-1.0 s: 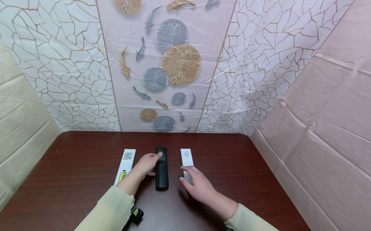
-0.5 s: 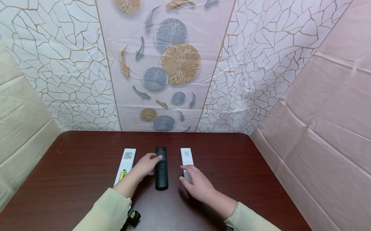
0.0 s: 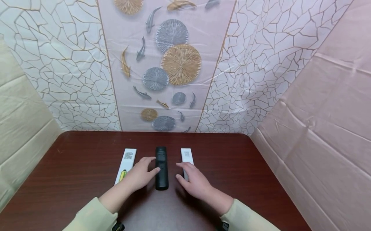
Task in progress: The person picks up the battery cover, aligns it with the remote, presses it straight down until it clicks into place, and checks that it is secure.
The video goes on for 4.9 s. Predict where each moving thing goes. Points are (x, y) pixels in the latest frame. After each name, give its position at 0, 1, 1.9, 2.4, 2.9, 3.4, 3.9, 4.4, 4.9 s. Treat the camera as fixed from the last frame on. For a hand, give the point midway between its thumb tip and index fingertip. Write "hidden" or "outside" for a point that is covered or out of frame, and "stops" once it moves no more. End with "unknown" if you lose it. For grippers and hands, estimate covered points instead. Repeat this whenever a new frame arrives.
small white battery cover: hidden (135, 177) (135, 177) (135, 177) (134, 176) (135, 176) (134, 176) (136, 175) (142, 172)
left hand: (161, 162) (141, 162) (130, 163) (130, 165) (130, 165) (131, 163) (130, 161) stops
right hand: (180, 169) (166, 168) (143, 172) (141, 173) (140, 174) (141, 173) (141, 170) (143, 168) (149, 166)

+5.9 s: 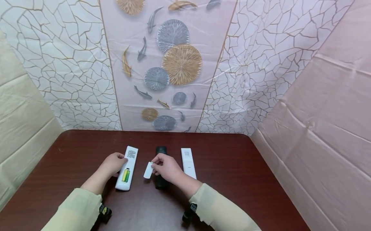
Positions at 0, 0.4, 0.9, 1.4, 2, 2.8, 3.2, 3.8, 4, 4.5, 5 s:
white remote with QR label and green batteries: (128, 167) (129, 166) (134, 160) (136, 161) (138, 162) (140, 162) stops
small white battery cover: (149, 170) (150, 170) (152, 169) (153, 168) (141, 168) stops
right hand: (156, 164) (157, 163) (159, 163) (159, 161) (148, 159) (146, 161) (145, 162) (146, 161) (147, 162) (147, 163) (150, 153)

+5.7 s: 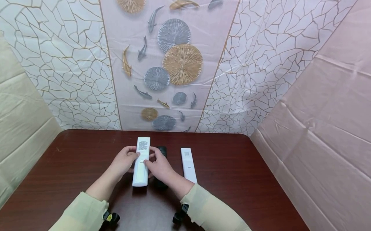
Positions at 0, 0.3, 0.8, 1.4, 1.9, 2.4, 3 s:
white remote with QR label and green batteries: (142, 161) (142, 161) (142, 161) (140, 165) (137, 166) stops
small white battery cover: (141, 169) (141, 170) (141, 170) (138, 172) (136, 174) stops
left hand: (143, 149) (143, 150) (144, 150) (141, 153) (139, 155) (138, 155) (137, 159)
right hand: (150, 152) (151, 152) (154, 154) (166, 161) (177, 166) (181, 166) (190, 166)

